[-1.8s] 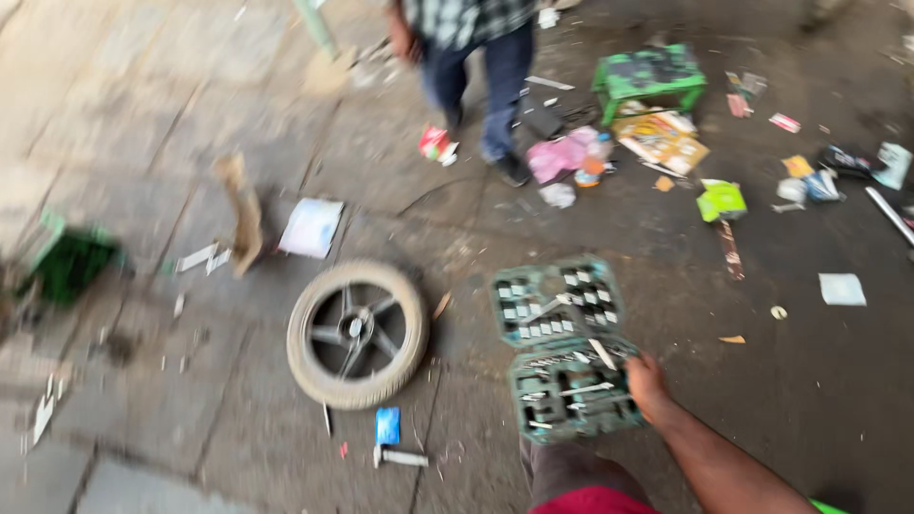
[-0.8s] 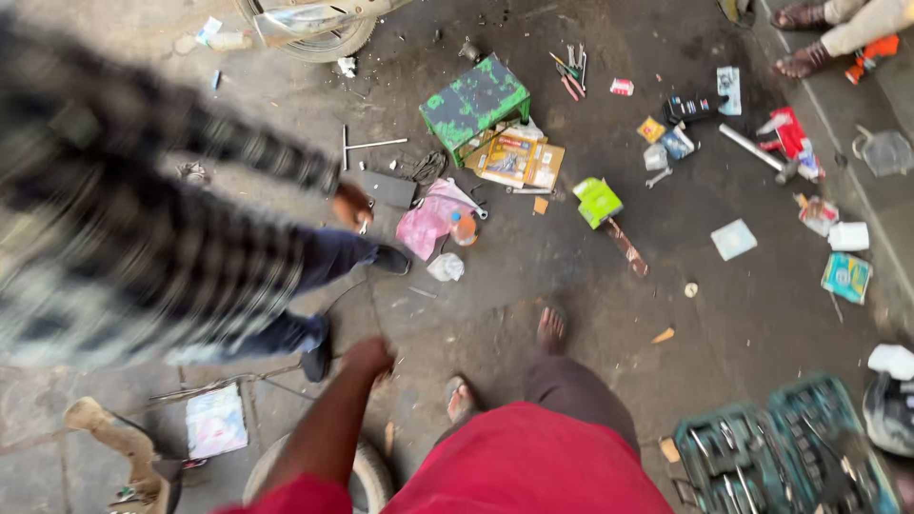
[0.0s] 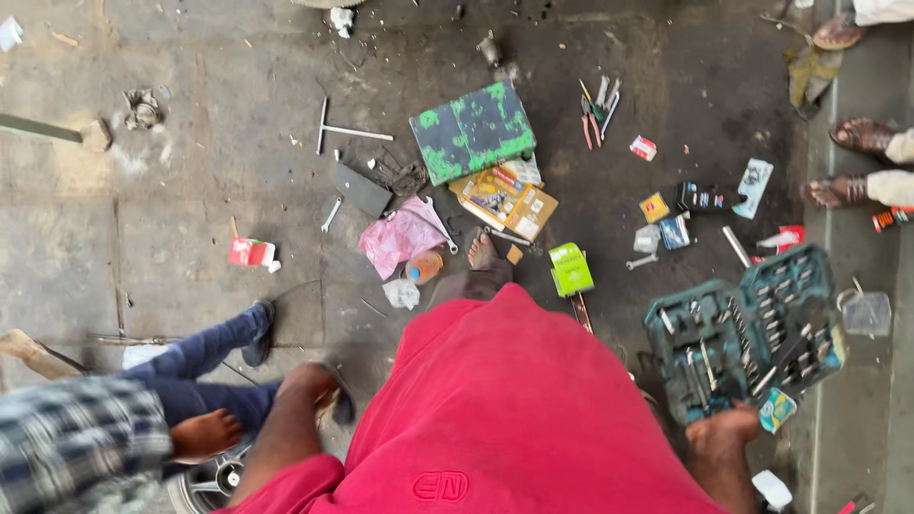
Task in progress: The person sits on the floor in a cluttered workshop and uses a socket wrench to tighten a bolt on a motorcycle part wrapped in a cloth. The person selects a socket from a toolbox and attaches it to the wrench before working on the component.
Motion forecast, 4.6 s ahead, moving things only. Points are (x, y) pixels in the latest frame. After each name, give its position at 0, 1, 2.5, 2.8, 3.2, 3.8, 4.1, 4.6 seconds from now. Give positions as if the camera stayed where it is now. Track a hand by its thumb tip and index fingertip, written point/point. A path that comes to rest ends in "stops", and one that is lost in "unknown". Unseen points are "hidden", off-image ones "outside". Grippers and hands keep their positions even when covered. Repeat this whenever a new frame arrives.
teal socket set case: (743, 336) (743, 33) (584, 32) (585, 9) stops
beige striped cloth: hidden (343, 128) (500, 29) (524, 18) outside (640, 55) (651, 78) outside
cylindrical metal starter motor: (490, 51) (490, 51) (490, 51) (490, 51) (490, 51) (490, 51) (502, 52) outside
T-handle socket wrench with dark grip: (788, 350) (782, 19) (596, 28) stops
left hand: (344, 372)/(332, 383) (338, 89)/(317, 108) (504, 41)/(487, 45) outside (573, 4)/outside (486, 53)/(505, 45) (488, 63)/(494, 52) (526, 18)/outside
right hand: (732, 385)/(721, 386) (769, 57)/(763, 64) (602, 41)/(607, 46) outside outside (640, 92)/(646, 89) (662, 92)/(669, 92) outside

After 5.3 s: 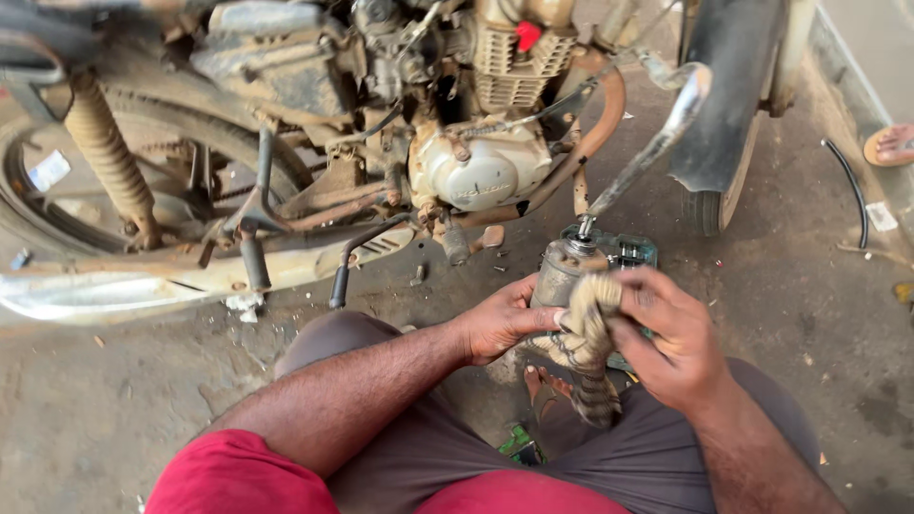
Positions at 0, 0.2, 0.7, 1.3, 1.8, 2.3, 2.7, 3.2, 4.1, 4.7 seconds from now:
beige striped cloth: (591, 340) (580, 312) (554, 333) (548, 342) (573, 339) (570, 340) (576, 313) (509, 336) (492, 299) (429, 392)
cylindrical metal starter motor: (568, 274) (557, 268) (547, 270) (551, 281) (574, 292) (545, 297) (522, 299) (503, 310) (468, 288) (396, 365)
left hand: (561, 316)/(577, 285) (564, 315)/(572, 267) (558, 317)/(540, 262) (550, 333)/(524, 276) (519, 309)/(543, 289) (529, 364)/(526, 275) (537, 364)/(534, 280) (511, 364)/(482, 242) (488, 344)/(461, 259) (416, 408)/(396, 358)
right hand: (620, 318)/(611, 287) (591, 304)/(612, 250) (568, 308)/(564, 260) (554, 314)/(568, 241) (607, 337)/(569, 257) (589, 315)/(546, 263) (583, 282)/(558, 239) (542, 314)/(529, 274) (609, 369)/(614, 340) (640, 361)/(634, 346)

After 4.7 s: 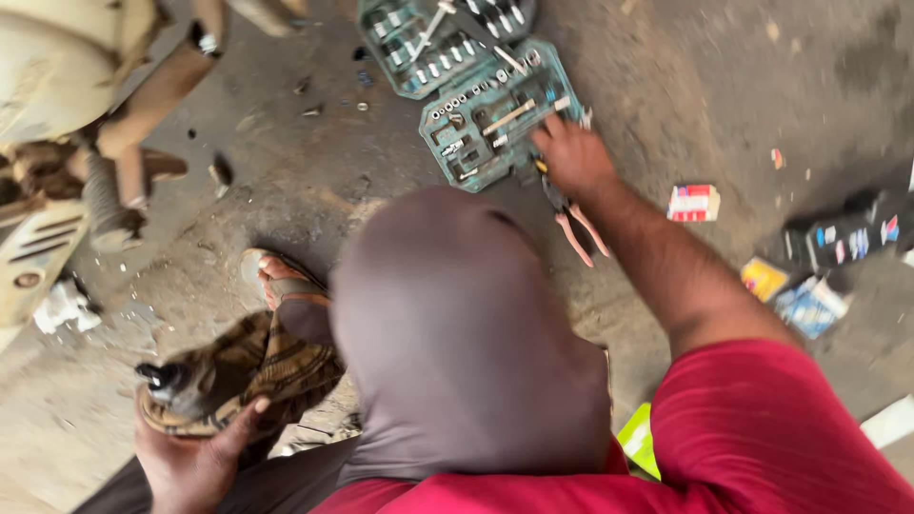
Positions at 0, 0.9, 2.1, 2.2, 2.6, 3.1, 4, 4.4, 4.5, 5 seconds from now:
beige striped cloth: (271, 368) (277, 365) (309, 361) (306, 360) (294, 367) (285, 380) (288, 382) (291, 381) (298, 376) (246, 418)
cylindrical metal starter motor: (193, 385) (248, 353) (263, 364) (261, 365) (257, 369) (263, 367) (273, 365) (273, 366) (268, 369) (239, 395)
small chrome socket: hidden hidden hidden hidden hidden hidden hidden hidden (498, 88) (639, 168)
left hand: (257, 405)/(201, 361) (299, 373)/(251, 345) (316, 386)/(263, 358) (316, 388)/(263, 359) (310, 388)/(258, 365) (313, 392)/(260, 363) (324, 390)/(269, 360) (322, 393)/(263, 358) (316, 395)/(255, 364) (279, 454)/(189, 377)
right hand: (543, 150)/(531, 132) (532, 144)/(552, 111) (488, 116)/(496, 89) (491, 108)/(499, 84) (495, 107)/(501, 78) (495, 108)/(493, 88) (486, 108)/(490, 96) (486, 99)/(490, 85) (493, 80)/(493, 68) (668, 174)/(673, 156)

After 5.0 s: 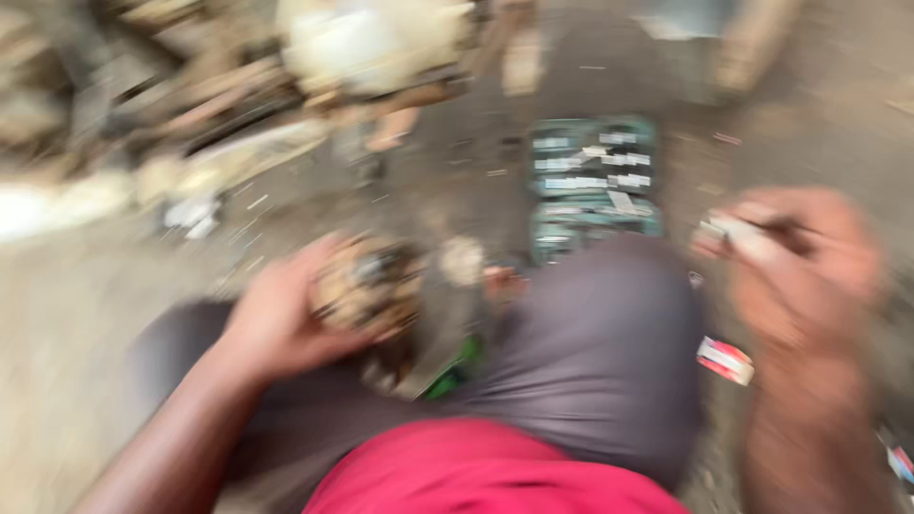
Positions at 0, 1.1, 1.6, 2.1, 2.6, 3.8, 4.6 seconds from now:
beige striped cloth: (368, 297) (367, 302) (347, 304) (322, 309) (348, 303) (346, 279) (394, 271)
cylindrical metal starter motor: (374, 278) (379, 284) (369, 288) (353, 299) (377, 294) (374, 272) (415, 254)
small chrome socket: (718, 228) (379, 283) (382, 268) (688, 102) (602, 222) hidden hidden
left hand: (372, 336)/(354, 248) (367, 344)/(355, 258) (349, 349)/(342, 267) (333, 359)/(336, 264) (350, 343)/(350, 256) (362, 313)/(359, 238) (391, 306)/(382, 239)
right hand: (736, 239)/(743, 225) (391, 292)/(379, 263) (396, 275)/(385, 253) (676, 114)/(687, 107) (597, 219)/(598, 211) (586, 217)/(588, 207) (483, 239)/(472, 216)

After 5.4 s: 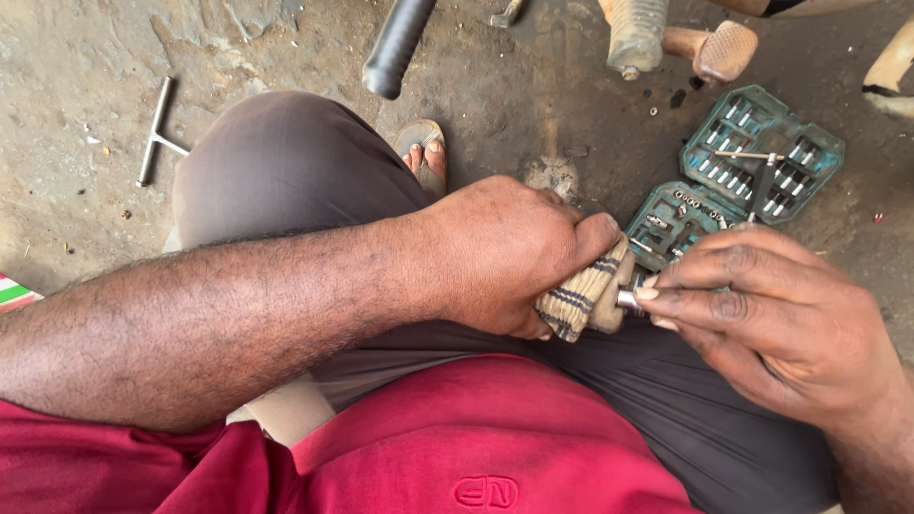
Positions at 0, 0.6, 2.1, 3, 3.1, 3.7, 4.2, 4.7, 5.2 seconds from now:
beige striped cloth: (583, 293) (571, 295) (536, 196) (574, 245) (566, 247) (552, 273) (515, 244) (504, 265) (436, 176)
cylindrical metal starter motor: (617, 290) (606, 294) (513, 221) (622, 241) (614, 243) (591, 270) (562, 259) (541, 250) (498, 202)
T-handle socket wrench with dark grip: (764, 186) (764, 186) (780, 172) hidden hidden (863, 383) (805, 367) (726, 329) (643, 229)
small chrome socket: (633, 298) (625, 305) (497, 227) (627, 250) (621, 253) (628, 266) (609, 266) (568, 264) (517, 218)
left hand: (537, 335)/(586, 243) (532, 338)/(581, 245) (485, 271)/(531, 161) (558, 294)/(631, 179) (550, 292)/(625, 182) (537, 308)/(585, 218) (510, 244)/(547, 197) (494, 243)/(511, 203) (454, 203)/(469, 165)
right hand: (661, 328)/(655, 299) (641, 325)/(655, 293) (754, 170)/(788, 152) outside outside outside/(904, 347) (882, 371)/(822, 332) (766, 310)/(759, 321) (654, 187)/(683, 217)

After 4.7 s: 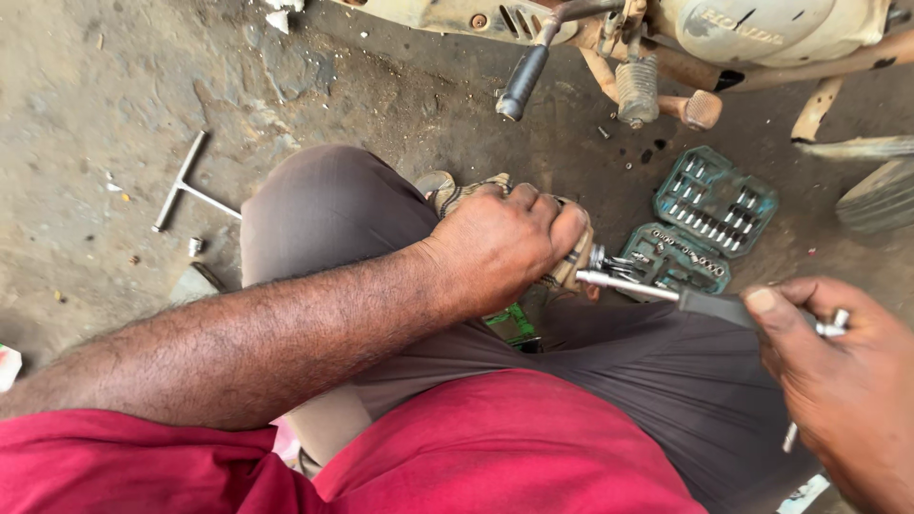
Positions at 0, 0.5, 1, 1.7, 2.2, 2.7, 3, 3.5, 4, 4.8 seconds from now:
beige striped cloth: (550, 271) (478, 206) (481, 230) (546, 239) (546, 214) (547, 233) (555, 232) (553, 242) (553, 232) (558, 229)
cylindrical metal starter motor: (581, 257) (530, 227) (503, 228) (570, 229) (570, 205) (570, 223) (580, 217) (577, 235) (577, 229) (582, 216)
T-handle socket wrench with dark grip: (735, 310) (649, 241) (620, 238) (754, 211) (770, 195) (741, 198) (774, 148) (758, 196) (764, 173) (763, 122)
small chrome socket: (591, 277) (542, 242) (518, 242) (605, 237) (595, 214) (593, 223) (604, 216) (598, 236) (603, 221) (601, 208)
left hand: (539, 254)/(555, 219) (492, 228)/(507, 196) (472, 239)/(488, 197) (546, 286)/(565, 199) (537, 260)/(557, 170) (536, 279)/(545, 189) (552, 279)/(554, 187) (548, 291)/(558, 202) (547, 284)/(547, 190) (555, 281)/(557, 186)
right hand: (761, 297)/(754, 311) (656, 212)/(678, 237) (635, 217)/(654, 237) (856, 163)/(895, 142) (873, 167)/outside (796, 148)/(862, 92) outside/(907, 148) (897, 120)/(835, 138) (890, 138)/(853, 110) (786, 127)/(791, 103)

